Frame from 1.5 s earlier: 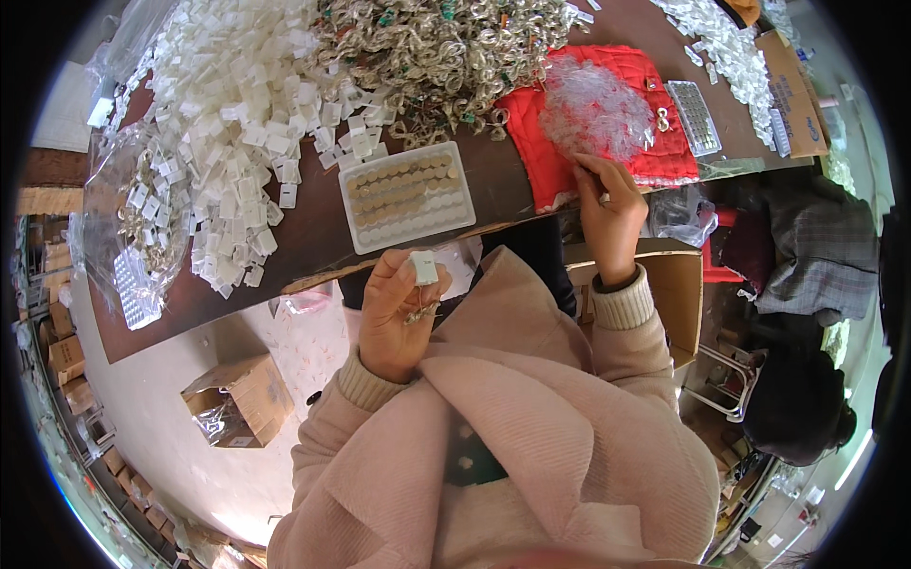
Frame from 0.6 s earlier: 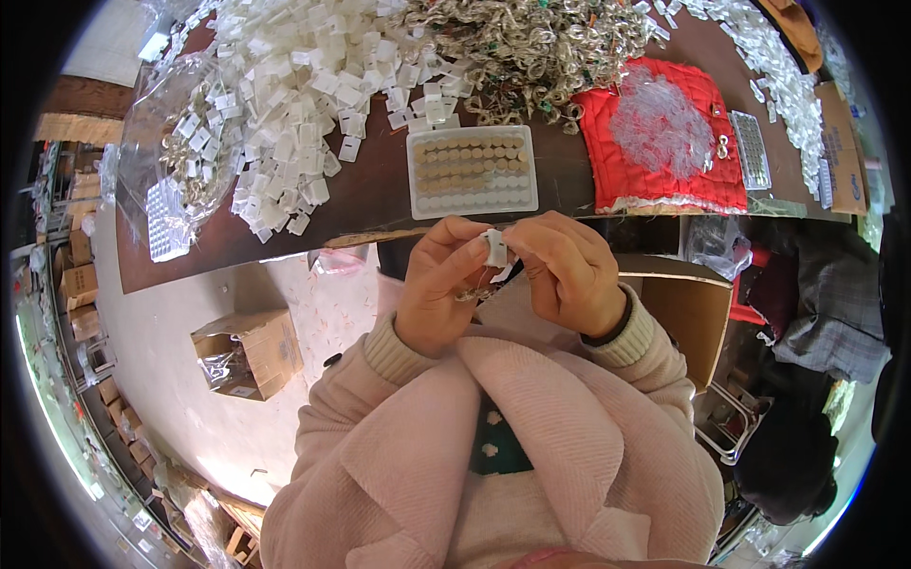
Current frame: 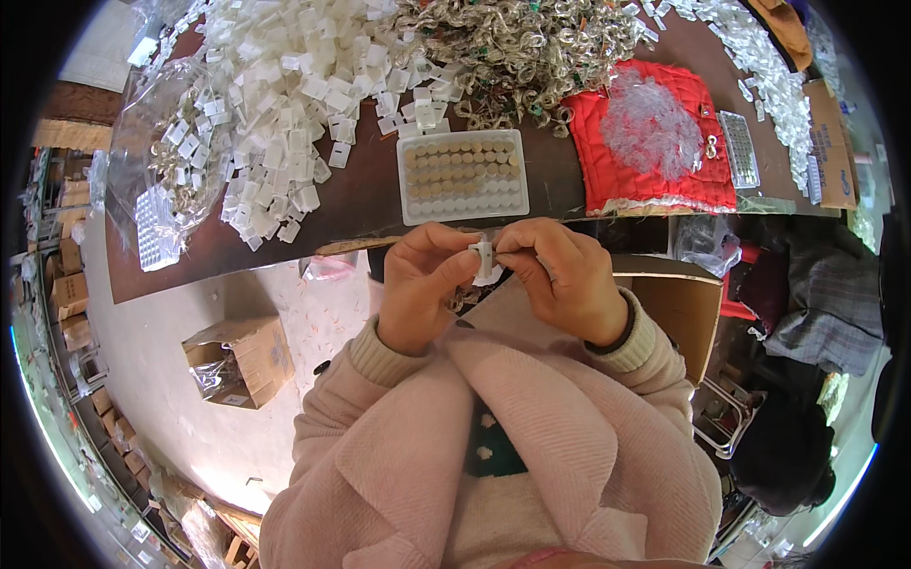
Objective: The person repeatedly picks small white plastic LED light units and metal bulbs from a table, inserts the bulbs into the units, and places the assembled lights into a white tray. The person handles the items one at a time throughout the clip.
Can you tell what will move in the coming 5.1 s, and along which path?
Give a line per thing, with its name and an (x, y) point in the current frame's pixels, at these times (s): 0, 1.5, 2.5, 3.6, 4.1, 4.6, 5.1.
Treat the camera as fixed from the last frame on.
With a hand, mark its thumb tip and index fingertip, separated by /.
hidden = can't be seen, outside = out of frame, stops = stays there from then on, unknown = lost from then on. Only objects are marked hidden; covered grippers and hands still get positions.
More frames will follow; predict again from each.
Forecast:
white plastic LED light unit with wire: (484, 262) (452, 253) hidden hidden hidden hidden hidden
white hinged plastic battery case: hidden hidden hidden (419, 95) (444, 142) (454, 193) (451, 208)
coiled LED wire with circuit board: hidden (551, 123) (473, 219) (500, 212) (513, 210) (472, 218) (466, 226)
left hand: (469, 258)/(469, 243) (450, 244)/(463, 235) (441, 212)/(448, 198) (399, 107)/(418, 96) (424, 144)/(425, 132) (450, 229)/(447, 197) (457, 241)/(441, 206)
right hand: (499, 260)/(502, 242) (540, 121)/(550, 102) (486, 224)/(489, 207) (509, 218)/(515, 204) (516, 226)/(522, 207) (489, 225)/(490, 208) (484, 237)/(480, 216)

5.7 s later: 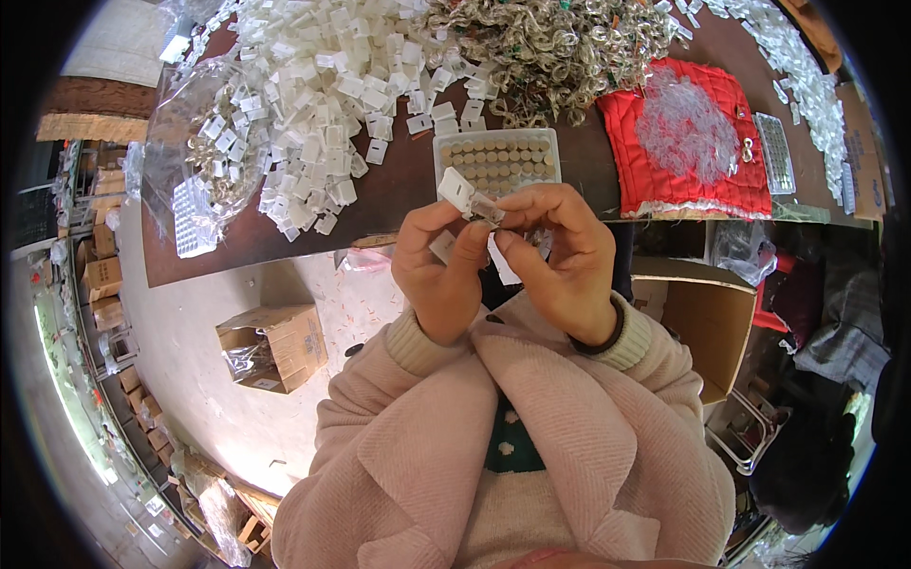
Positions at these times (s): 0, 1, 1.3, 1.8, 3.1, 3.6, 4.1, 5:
white hinged plastic battery case: (464, 195) (450, 201) (435, 208) (455, 208) (469, 204) (459, 206) (473, 206) (483, 222)
coiled LED wire with circuit board: (491, 223) (473, 260) (460, 264) (468, 266) (474, 269) (467, 273) (477, 274) (477, 279)
left hand: (479, 228)/(454, 205) (443, 226)/(442, 212) (424, 230)/(428, 217) (440, 231)/(442, 216) (454, 234)/(460, 216) (441, 228)/(448, 212) (457, 232)/(464, 217) (459, 238)/(473, 221)
right hand: (505, 237)/(505, 204) (534, 218)/(528, 194) (553, 193)/(546, 175) (524, 192)/(518, 176) (485, 246)/(472, 222) (518, 192)/(503, 174) (493, 225)/(485, 211) (489, 216)/(486, 192)

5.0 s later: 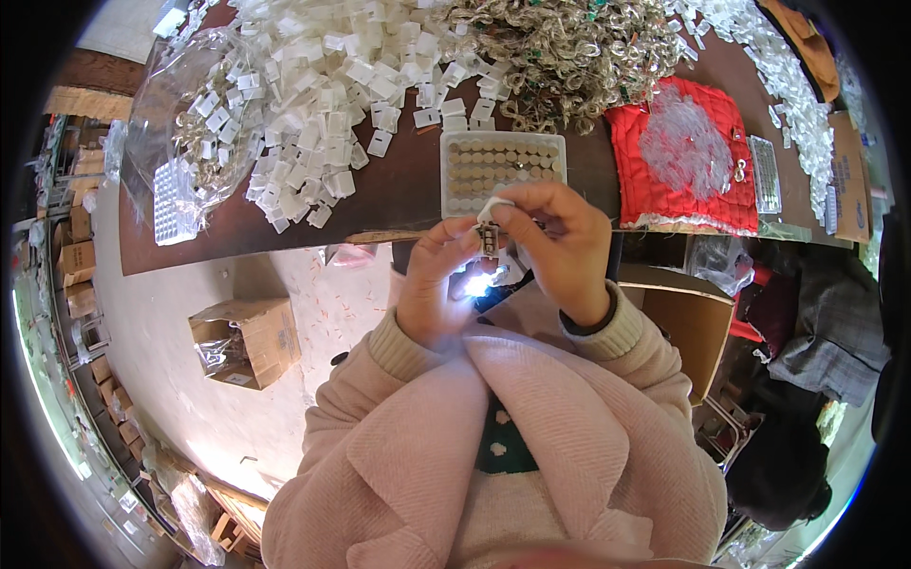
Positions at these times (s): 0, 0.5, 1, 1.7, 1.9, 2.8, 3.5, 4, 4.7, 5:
white hinged plastic battery case: (490, 225) (479, 235) (477, 234) (508, 248) (510, 249) (521, 258) (486, 250) (440, 237) (453, 239) hidden
white hinged plastic battery case: hidden hidden hidden hidden hidden hidden hidden (485, 90) (488, 216) (487, 215)
coiled LED wire with circuit board: (480, 282) (468, 283) (474, 283) (494, 289) (495, 290) (498, 293) (470, 289) (445, 282) hidden hidden
left hand: (464, 239)/(478, 223) (452, 227)/(474, 214) (449, 229)/(472, 218) (485, 243)/(496, 225) (486, 243)/(499, 226) (504, 247)/(504, 231) (465, 230)/(485, 224) (445, 230)/(448, 233) (479, 237)/(482, 215) (476, 237)/(490, 213)
right hand: (497, 219)/(496, 194) (493, 252)/(488, 236) (509, 262)/(497, 241) (665, 209)/(672, 194) (657, 199)/(661, 184) (535, 251)/(535, 234) (546, 189)/(545, 174) (506, 125)/(498, 114) (501, 204)/(492, 195) (547, 114)/(556, 102)

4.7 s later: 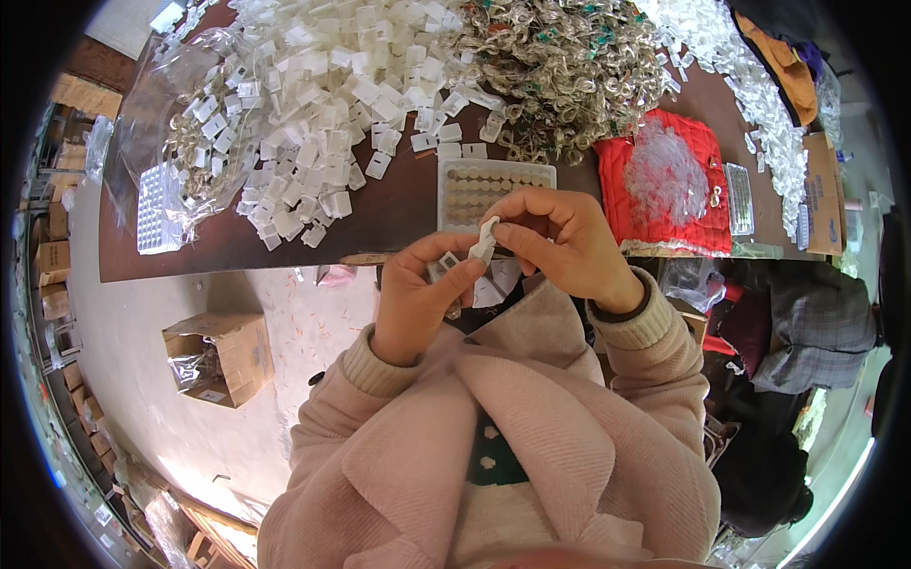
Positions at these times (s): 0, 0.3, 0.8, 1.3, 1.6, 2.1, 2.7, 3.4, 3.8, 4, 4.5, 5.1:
white hinged plastic battery case: (448, 263) hidden hidden hidden hidden hidden hidden (447, 267) (442, 268) (445, 268) (443, 275) (434, 277)
white hinged plastic battery case: (484, 242) (482, 241) (469, 236) (461, 236) (467, 235) (480, 239) (486, 240) (481, 237) (468, 239) (464, 246) stops
coiled LED wire with circuit board: hidden hidden hidden (535, 137) (554, 143) (589, 185) (621, 174) (519, 267) (509, 260) (511, 258) (505, 256) (484, 262)
left hand: (474, 262)/(476, 240) (473, 262)/(484, 239) (457, 253)/(474, 241) (448, 254)/(464, 242) (453, 254)/(470, 238) (465, 255)/(481, 242) (475, 259)/(489, 243) (482, 264)/(474, 243) (478, 263)/(468, 241) (480, 269)/(475, 242) (482, 271)/(469, 249) (470, 272)/(451, 250)
right hand: (499, 232)/(489, 223) (540, 145)/(549, 134) (570, 151)/(576, 142) (527, 135)/(540, 136) (573, 149)/(576, 143) (601, 197)/(602, 187) (615, 189)/(623, 176) (518, 275)/(523, 252) (515, 270)/(525, 253) (519, 270)/(527, 254) (515, 267)/(522, 250) (499, 285)/(493, 263)

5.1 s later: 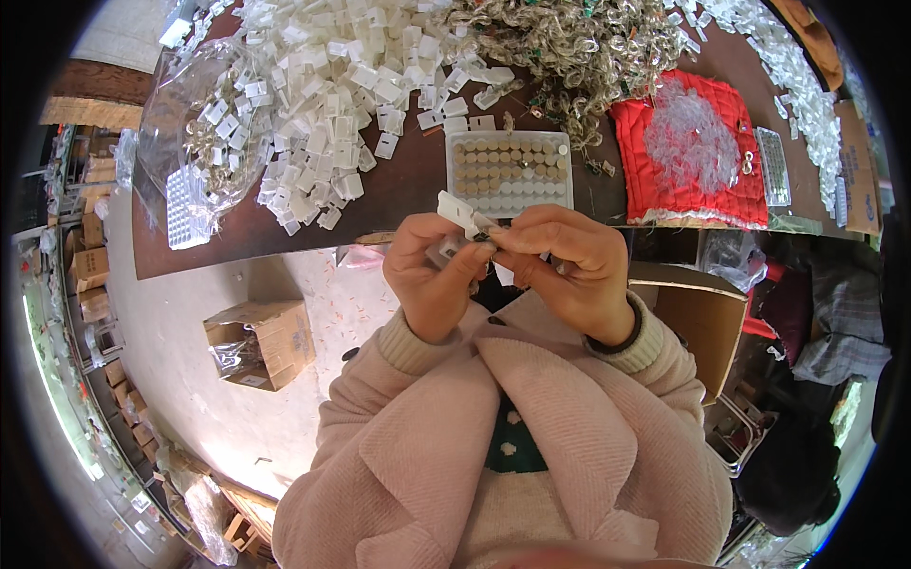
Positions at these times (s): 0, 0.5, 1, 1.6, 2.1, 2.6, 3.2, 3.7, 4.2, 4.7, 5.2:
white hinged plastic battery case: (464, 215) (470, 212) (462, 210) (440, 215) (454, 204) (464, 211) (446, 208) (461, 213) (460, 216) (462, 238) (454, 233)
coiled LED wire with circuit board: (491, 235) (491, 233) (472, 241) (463, 265) (477, 261) (480, 276) (470, 269) (482, 284) (483, 287) (483, 295) (483, 296)
left hand: (479, 245)/(459, 223) (475, 244)/(453, 226) (459, 246)/(449, 227) (432, 239)/(431, 223) (446, 236)/(442, 214) (449, 236)/(452, 219) (434, 230)/(435, 214) (444, 236)/(448, 222) (440, 237)/(454, 220) (436, 244)/(457, 220) (433, 241)/(450, 229)
right hand: (508, 257)/(498, 234) (510, 241)/(517, 220) (491, 263)/(481, 237) (503, 190)/(492, 175) (478, 233)/(462, 220) (482, 246)/(462, 220) (490, 193)/(479, 179) (482, 228)/(471, 217) (482, 243)/(477, 206) (476, 256)/(465, 236) (473, 253)/(463, 237)

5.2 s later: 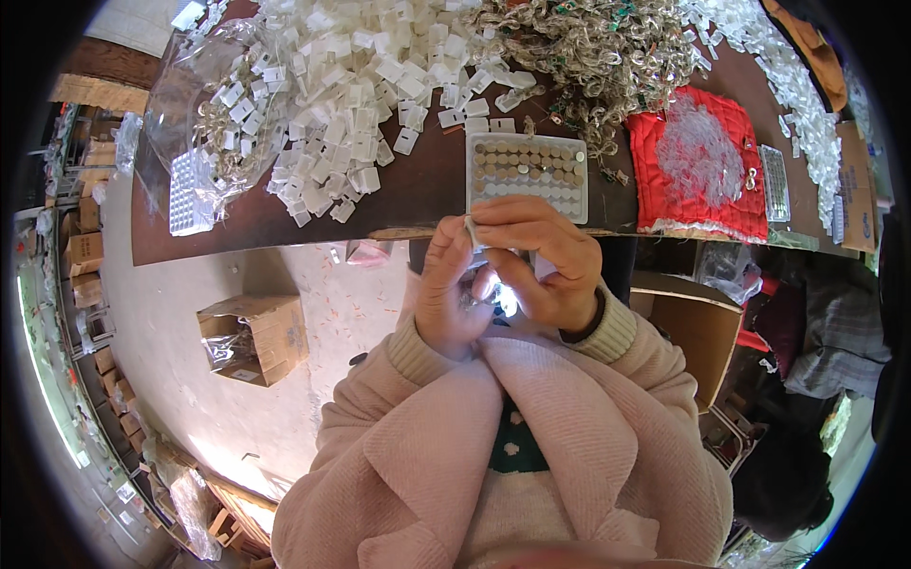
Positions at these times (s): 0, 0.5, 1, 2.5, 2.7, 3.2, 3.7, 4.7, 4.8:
white hinged plastic battery case: (474, 232) (522, 241) (535, 246) (511, 246) (509, 249) (506, 252) hidden hidden hidden
coiled LED wire with circuit board: (500, 296) (536, 296) (546, 298) (546, 289) (527, 298) (517, 299) hidden hidden hidden
coiled LED wire with circuit board: (615, 175) (615, 175) (615, 175) (615, 175) (621, 166) (636, 138) (556, 235) (536, 275) (534, 271)
left hand: (452, 239)/(469, 228) (505, 243)/(520, 229) (514, 245)/(526, 225) (492, 233)/(523, 226) (500, 245)/(523, 228) (503, 253)/(512, 235) (530, 246)/(528, 231) (515, 263)/(515, 257) (514, 259)/(516, 251)
right hand: (492, 253)/(486, 236) (562, 276)/(560, 240) (682, 201)/(684, 196) (631, 183)/(639, 165) (631, 177)/(636, 163) (654, 157)/(661, 142) (573, 234)/(579, 218) (539, 280)/(535, 248) (537, 274)/(536, 243)

